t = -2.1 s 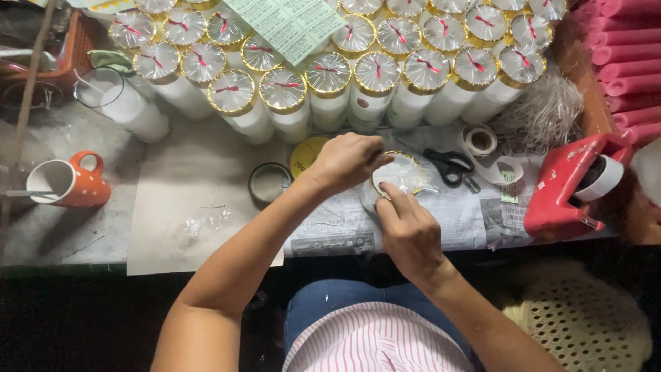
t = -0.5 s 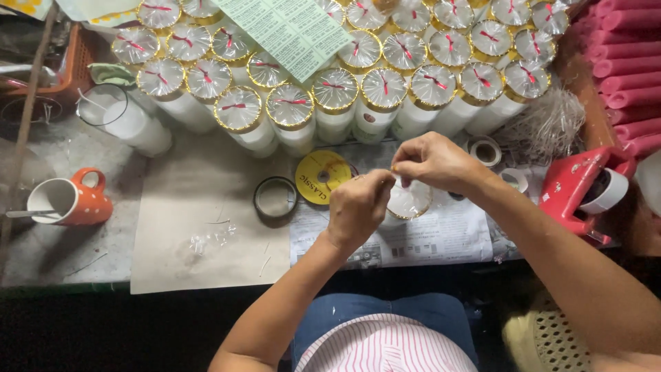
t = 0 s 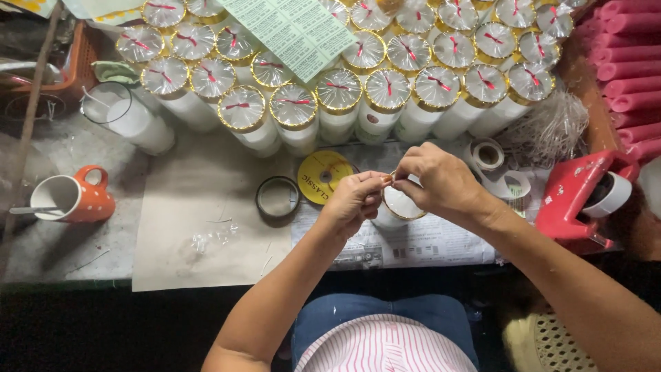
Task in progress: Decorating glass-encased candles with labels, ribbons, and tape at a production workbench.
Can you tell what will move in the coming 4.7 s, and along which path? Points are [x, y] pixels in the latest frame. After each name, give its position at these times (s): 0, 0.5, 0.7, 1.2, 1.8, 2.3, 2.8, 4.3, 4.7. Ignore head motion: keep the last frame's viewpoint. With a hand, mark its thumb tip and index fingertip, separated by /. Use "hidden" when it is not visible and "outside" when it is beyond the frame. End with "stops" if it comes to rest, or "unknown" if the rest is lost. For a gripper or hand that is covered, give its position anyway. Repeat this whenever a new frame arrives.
black-handled scissors: [454, 176] [454, 176] [454, 176] [454, 176] [454, 176] [447, 177] [428, 278] [445, 195] [445, 195]
thin red ribbon: [353, 170] [353, 170] [353, 170] hidden hidden hidden hidden [367, 171] [361, 215]
thin white string: hidden [414, 174] [419, 172] [414, 177] [430, 174] [437, 167] [403, 148] [340, 240] hidden
left hand: [389, 179]/[391, 179] [388, 203]/[385, 205] [392, 213]/[388, 214] [394, 188]/[394, 193] [390, 194]/[386, 198] [424, 171]/[415, 172] [412, 169]/[410, 171] [352, 175]/[353, 178] [363, 231]/[369, 227]
right hand: [397, 185]/[401, 181] [420, 162]/[425, 163] [428, 165]/[433, 162] [417, 162]/[416, 166] [456, 159]/[453, 154] [456, 197]/[454, 177] [465, 322]/[408, 286] [434, 242]/[429, 238] [378, 223]/[370, 219]

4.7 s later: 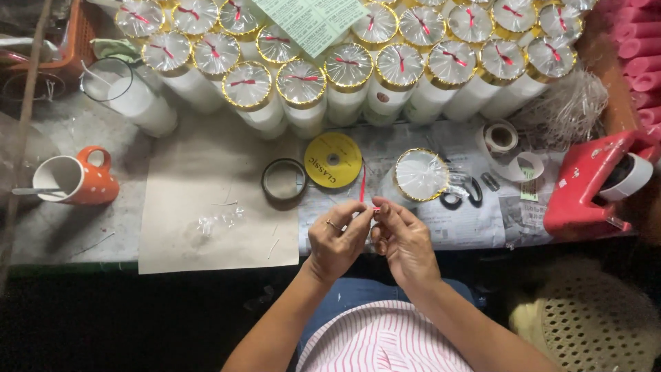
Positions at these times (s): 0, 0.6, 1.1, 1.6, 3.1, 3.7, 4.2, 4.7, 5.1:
black-handled scissors: [454, 184] [454, 184] [454, 184] hidden hidden hidden hidden [447, 176] [442, 175]
thin red ribbon: [367, 198] [402, 214] [418, 176] hidden [415, 154] [424, 155] [422, 149] [421, 173] [413, 172]
left hand: [368, 215]/[375, 210] [401, 215]/[402, 210] [411, 179]/[422, 168] [414, 176]/[418, 169] [414, 176]/[413, 160] [418, 166]/[418, 169] [414, 181]/[407, 188] [417, 227]/[437, 143] [438, 204]/[413, 142]
right hand: [384, 207]/[375, 203] [414, 214]/[417, 207] [452, 184]/[445, 185] [423, 154]/[423, 156] [426, 164]/[417, 163] [425, 161]/[426, 156] [426, 151]/[423, 145] [461, 189]/[462, 184] [449, 195]/[453, 179]

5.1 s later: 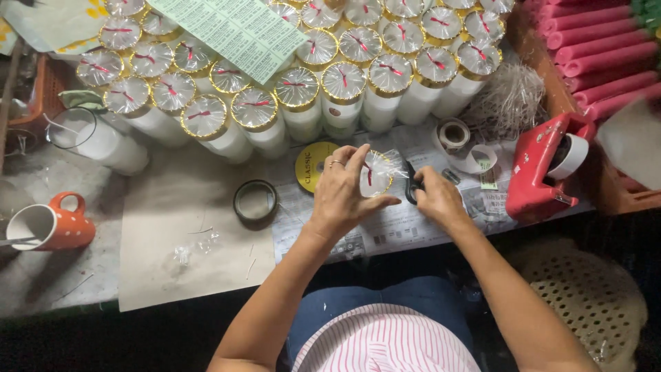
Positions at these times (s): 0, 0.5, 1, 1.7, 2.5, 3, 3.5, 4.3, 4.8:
white glass candle with gold rim and cellophane top: [374, 180] [367, 183] [367, 183] [367, 183] [367, 183] [366, 180] [280, 178] [170, 142] [170, 142]
black-handled scissors: [410, 176] [391, 242] [373, 202] [445, 192] [428, 166] [427, 189] stops
thin red ribbon: [369, 175] [367, 175] [366, 170] [370, 178] [370, 178] [371, 171] [271, 171] [152, 129] [152, 129]
left hand: [396, 201]/[365, 147] [353, 167]/[348, 169] [349, 169]/[345, 172] [387, 162]/[383, 155] [391, 145]/[393, 152] [362, 216]/[334, 156] [316, 192]/[243, 148] [139, 160]/[105, 158] [122, 144]/[53, 160]
right hand: [416, 193]/[418, 177] [405, 275]/[375, 253] [370, 224]/[366, 221] [459, 229]/[450, 183] [441, 188]/[425, 161] [440, 210]/[442, 200] [441, 209]/[443, 199] [448, 211]/[446, 198] [451, 210]/[441, 188]

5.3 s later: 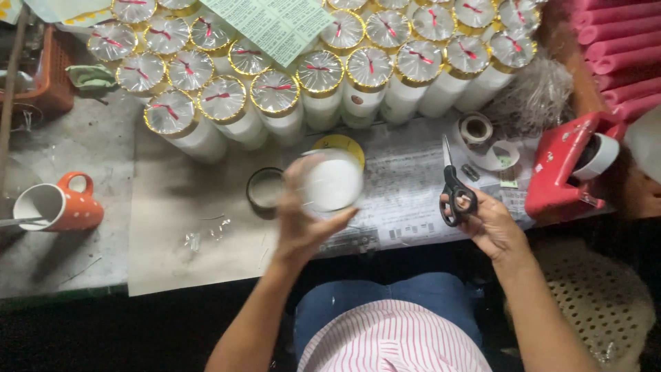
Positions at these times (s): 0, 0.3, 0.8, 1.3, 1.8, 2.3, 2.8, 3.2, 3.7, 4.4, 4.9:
white candle in open clear glass: [328, 184] [404, 164] [406, 164] [406, 164] [406, 164] [406, 164] [406, 164] [406, 164] [406, 164] [406, 164] [408, 169]
black-handled scissors: [451, 183] [478, 208] [452, 185] [449, 182] [454, 179] [445, 188] stops
small green printed label: [507, 172] [507, 172] [507, 172] [507, 172] [507, 172] [507, 172] [507, 172] [501, 170] [451, 216] [440, 211] [463, 211]
left hand: [358, 211]/[315, 155] [422, 188]/[389, 139] [418, 149]/[412, 148] [428, 148]/[417, 150] [386, 160]/[375, 160] [401, 132]/[399, 130] [398, 122]/[390, 124] [370, 228]/[368, 218] [432, 205]/[441, 230] [408, 212]/[386, 194] [425, 193]/[405, 164]
right hand: [455, 200]/[452, 188] [472, 238]/[476, 208] [457, 219]/[464, 183] [463, 205]/[457, 181] [455, 198]/[460, 179] [463, 214]/[467, 195] [485, 204]/[484, 199] [500, 187]/[500, 188] [477, 218]/[464, 213] [453, 217]/[455, 209] [476, 218]/[477, 211]

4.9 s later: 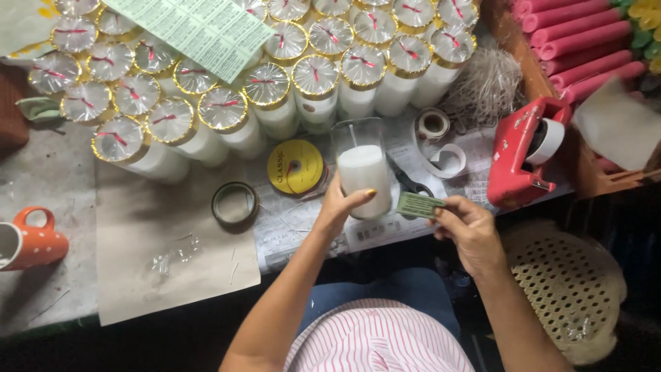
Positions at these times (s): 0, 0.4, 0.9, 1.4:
white candle in open clear glass: [364, 169] [355, 175] [356, 178] [351, 184]
small green printed label: [419, 206] [360, 202] [357, 205] [358, 208]
left hand: [381, 191]/[363, 164] [330, 173]/[358, 158] [368, 206]/[353, 169] [354, 211]/[349, 177]
right hand: [434, 211]/[435, 204] [383, 193]/[387, 195] [378, 199]/[381, 196] [551, 185]/[549, 183]

